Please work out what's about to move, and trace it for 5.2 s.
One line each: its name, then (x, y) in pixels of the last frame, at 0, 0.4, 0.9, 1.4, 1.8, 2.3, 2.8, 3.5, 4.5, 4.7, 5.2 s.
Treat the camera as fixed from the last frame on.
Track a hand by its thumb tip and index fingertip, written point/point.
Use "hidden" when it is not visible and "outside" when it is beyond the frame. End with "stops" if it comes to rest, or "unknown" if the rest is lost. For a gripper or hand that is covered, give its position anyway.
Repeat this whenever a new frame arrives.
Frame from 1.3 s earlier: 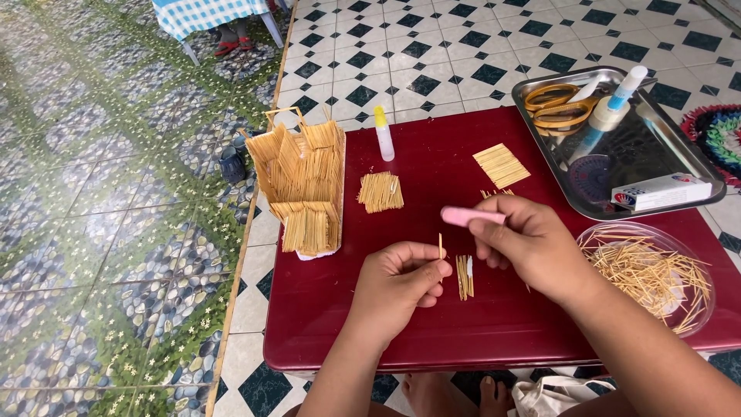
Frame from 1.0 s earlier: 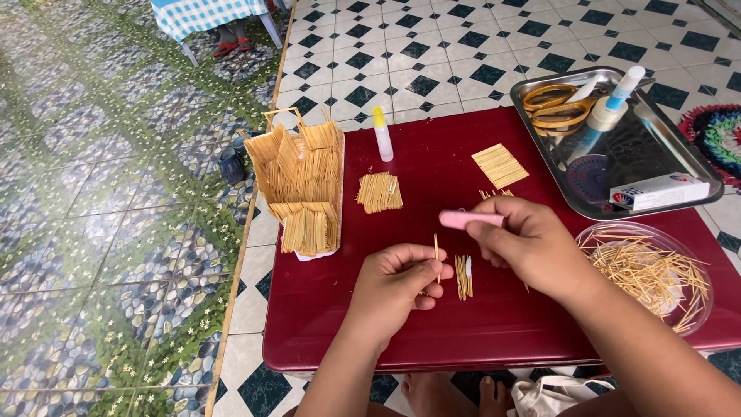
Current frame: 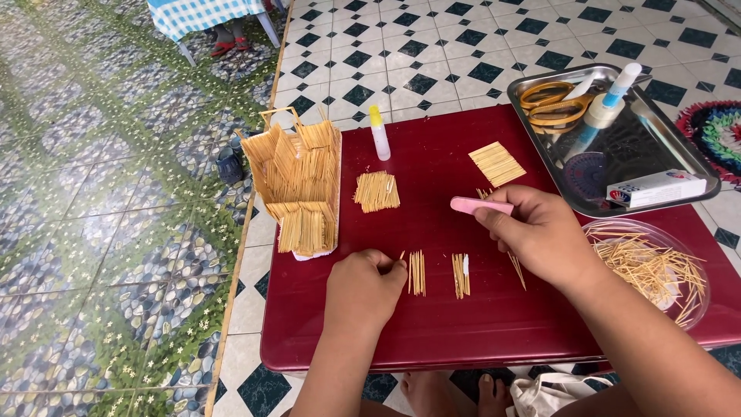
pink nail clipper: (482, 206) (500, 191) (525, 175) (526, 173) (551, 171) (579, 160) (578, 164) (578, 172) stops
toothpick piece with white wrap: (465, 268) (465, 268) (465, 268) (465, 268) (465, 268) (465, 268) (465, 268) (462, 266) (450, 255) (443, 255) (442, 255)
left hand: (400, 266)/(396, 270) (422, 273)/(403, 269) (418, 244)/(404, 248) (324, 207)/(342, 211) (349, 224)/(360, 228) (354, 230)/(367, 229) (369, 235)/(381, 235) (409, 264)/(394, 258) (443, 260)/(438, 247) (443, 257)/(442, 248) (442, 260)/(440, 255)
right hand: (484, 214)/(483, 218) (502, 202)/(500, 206) (521, 179)/(522, 190) (521, 177)/(526, 186) (552, 179)/(563, 185) (576, 162)/(594, 168) (560, 183)/(561, 181) (470, 286)/(468, 254) (459, 273)/(457, 237) (454, 266)/(455, 239) (443, 256)/(442, 254)

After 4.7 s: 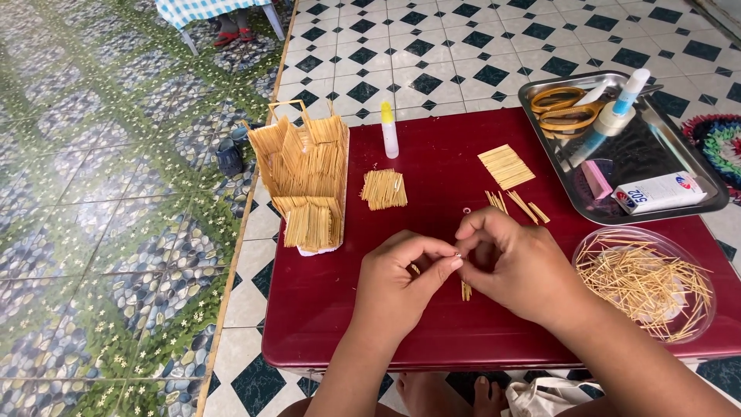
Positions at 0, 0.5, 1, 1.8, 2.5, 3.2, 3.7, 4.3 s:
toothpick piece with white wrap: (459, 256) (462, 257) (461, 260) (468, 226) (471, 223) (451, 240) (448, 245) (451, 247)
wooden toothpick: hidden hidden hidden hidden (416, 237) (433, 235) (440, 243) hidden
left hand: (455, 258)/(455, 249) (456, 261)/(454, 256) (458, 263)/(456, 257) (407, 272)/(401, 274) (413, 251)/(413, 243) (436, 246)/(432, 238) (438, 249)/(442, 240) (450, 255)/(450, 239)
right hand: (464, 268)/(466, 240) (455, 258)/(454, 255) (453, 259)/(453, 258) (464, 238)/(467, 232) (462, 241)/(466, 235) (451, 252)/(448, 245) (449, 251)/(442, 250) (452, 256)/(450, 243)

